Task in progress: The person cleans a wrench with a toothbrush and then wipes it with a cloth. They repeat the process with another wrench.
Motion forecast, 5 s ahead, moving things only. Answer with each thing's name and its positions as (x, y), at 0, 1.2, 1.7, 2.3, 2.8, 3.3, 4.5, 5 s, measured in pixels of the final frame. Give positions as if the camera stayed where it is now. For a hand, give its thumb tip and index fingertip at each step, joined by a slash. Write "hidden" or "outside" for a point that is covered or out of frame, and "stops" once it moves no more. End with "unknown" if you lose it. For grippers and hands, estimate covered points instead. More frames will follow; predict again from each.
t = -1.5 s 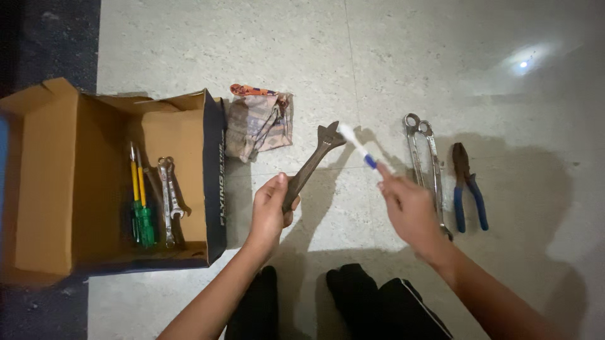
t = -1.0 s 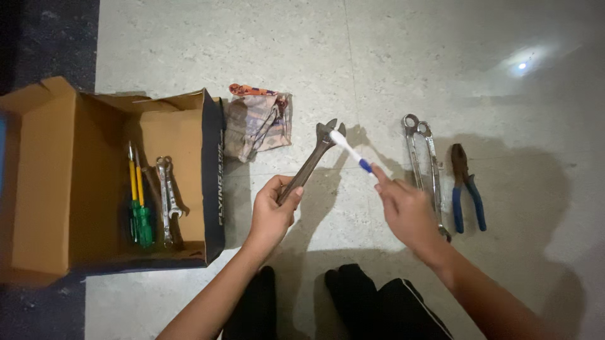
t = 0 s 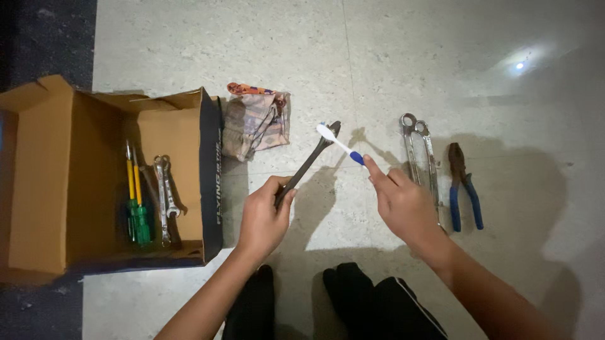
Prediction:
dark adjustable wrench: (301, 172) (314, 176) (314, 179) (303, 173) (312, 176) (327, 188) (316, 172) (306, 173)
white and blue toothbrush: (358, 159) (369, 157) (366, 158) (354, 172) (371, 160) (361, 166) stops
left hand: (293, 189)/(289, 183) (303, 197)/(302, 194) (303, 199)/(306, 198) (286, 188)/(295, 193) (311, 208)/(308, 201) (316, 217)/(319, 211) (304, 191)/(305, 207) (292, 188)/(310, 197)
right hand: (376, 184)/(367, 160) (373, 180)/(371, 162) (373, 184)/(372, 160) (364, 197)/(359, 176) (377, 182)/(374, 160) (371, 177)/(357, 169) (372, 187)/(359, 170) (367, 187)/(366, 163)

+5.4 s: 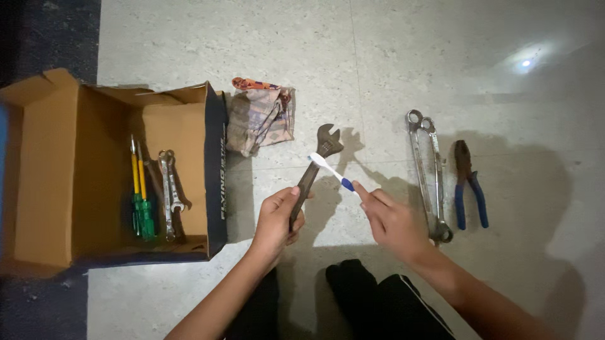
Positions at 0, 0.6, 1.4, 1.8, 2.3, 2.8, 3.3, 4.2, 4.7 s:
white and blue toothbrush: (348, 185) (347, 191) (353, 191) (368, 173) (361, 184) (351, 193) (341, 199) (379, 157) (366, 172)
left hand: (295, 189)/(312, 200) (293, 188)/(311, 197) (293, 185)/(312, 196) (301, 189)/(314, 199) (300, 189)/(314, 200) (311, 200)/(313, 199) (301, 194)/(298, 187) (299, 201)/(300, 181) (291, 209)/(296, 179)
right hand: (366, 206)/(355, 185) (367, 211)/(354, 193) (369, 215)/(359, 203) (380, 200)/(373, 176) (378, 209)/(367, 194) (368, 213)/(355, 207) (363, 222)/(346, 201) (390, 189)/(383, 166) (383, 196)/(371, 187)

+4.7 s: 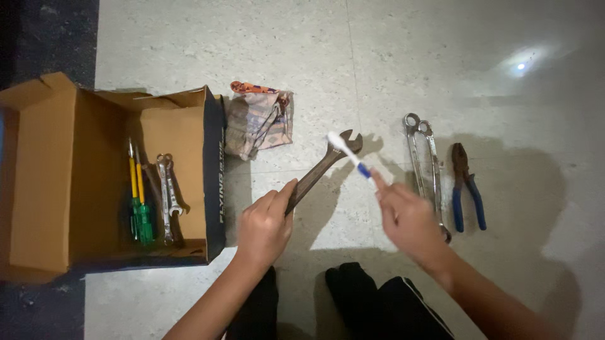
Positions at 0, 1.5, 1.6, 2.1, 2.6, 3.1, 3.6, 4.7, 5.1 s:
dark adjustable wrench: (312, 177) (305, 177) (306, 177) (304, 175) (303, 179) (294, 176) (272, 172) (256, 168) (251, 167)
white and blue toothbrush: (364, 171) (372, 176) (368, 181) (337, 210) (369, 178) (374, 160) (333, 130) (323, 117) (323, 117)
left hand: (289, 209)/(293, 179) (282, 203)/(289, 176) (280, 204)/(290, 178) (284, 200)/(287, 175) (285, 202)/(287, 175) (284, 197)/(278, 177) (268, 196)/(264, 187) (244, 192)/(261, 190) (240, 193)/(257, 192)
right hand: (380, 195)/(368, 187) (387, 205)/(378, 179) (384, 209)/(372, 186) (360, 235)/(345, 208) (381, 205)/(375, 180) (379, 183)/(380, 161) (345, 154)/(343, 131) (280, 115)/(295, 84) (279, 104)/(280, 100)

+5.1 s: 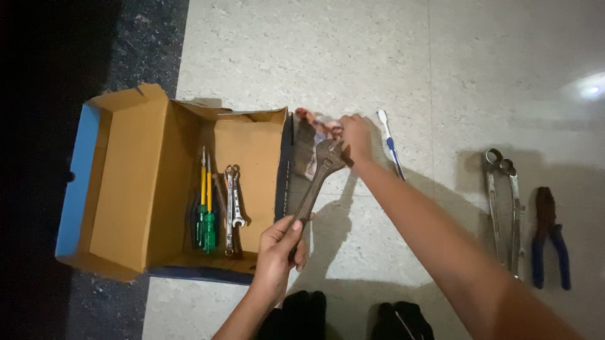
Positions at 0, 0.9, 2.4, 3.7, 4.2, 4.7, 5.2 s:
dark adjustable wrench: (311, 195) (315, 199) (402, 226) (396, 219) (394, 219) (402, 220) (407, 225)
patterned cloth rag: (320, 140) (357, 184) (473, 205) (444, 219) (447, 207) (476, 189) (513, 186)
left hand: (298, 221)/(314, 220) (304, 223)/(320, 218) (399, 246)/(403, 242) (391, 240)/(396, 237) (387, 239)/(392, 234) (390, 247)/(396, 239) (397, 251)/(405, 238)
right hand: (339, 127)/(339, 123) (353, 175)/(358, 160) (446, 222)/(445, 186) (423, 224)/(409, 206) (429, 222)/(410, 195) (455, 202)/(458, 164) (481, 194)/(471, 168)

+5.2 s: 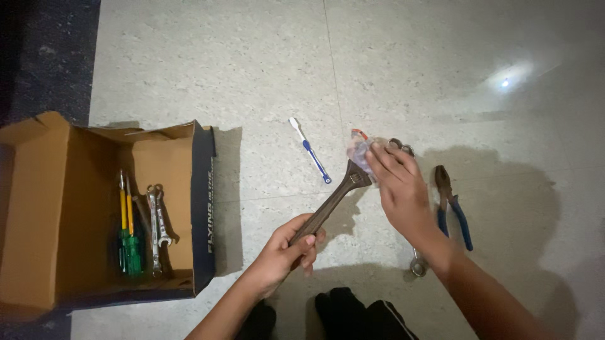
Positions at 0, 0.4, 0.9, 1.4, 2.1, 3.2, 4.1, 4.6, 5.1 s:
dark adjustable wrench: (326, 210) (324, 208) (323, 206) (319, 207) (306, 203) (316, 205) stops
patterned cloth rag: (367, 154) (375, 156) (379, 155) (376, 159) (377, 162) (347, 164) (345, 172) (332, 191) (353, 164)
left hand: (317, 234)/(327, 223) (313, 235)/(322, 224) (314, 231)/(324, 229) (315, 231)/(323, 234) (304, 243)/(302, 219) (316, 228)/(311, 205) stops
right hand: (382, 173)/(366, 151) (395, 177)/(376, 161) (398, 176)/(383, 153) (388, 175)/(377, 156) (395, 183)/(383, 157) (363, 186)/(342, 166) (360, 191)/(327, 183) (341, 213)/(310, 207) (365, 185)/(341, 166)

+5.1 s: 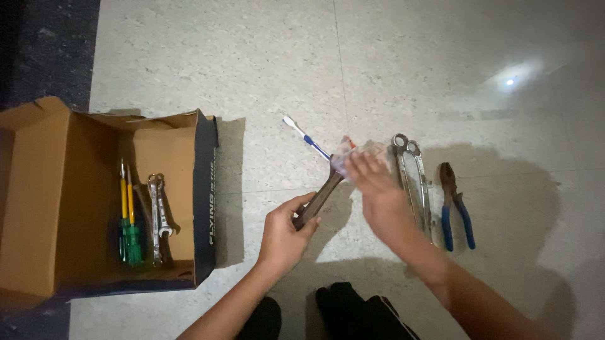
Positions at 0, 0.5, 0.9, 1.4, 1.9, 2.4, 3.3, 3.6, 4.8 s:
dark adjustable wrench: (319, 199) (320, 203) (321, 202) (316, 202) (311, 201) (309, 198) (325, 188) (343, 202) (331, 182)
patterned cloth rag: (357, 159) (356, 159) (350, 160) (348, 163) (342, 178) (325, 192) (341, 202) (349, 207) (384, 153)
left hand: (317, 220)/(312, 195) (319, 223)/(313, 196) (321, 219)/(315, 193) (315, 221)/(309, 197) (312, 218)/(307, 195) (311, 218)/(308, 196) (329, 211)/(324, 189) (333, 216)/(335, 206) (307, 186)/(293, 196)
right hand: (368, 179)/(345, 161) (367, 177)/(346, 156) (363, 177)/(338, 157) (368, 183)/(336, 168) (361, 203)/(326, 187) (337, 222)/(314, 200) (344, 190)/(340, 182) (346, 194)/(340, 191) (388, 162)/(384, 136)

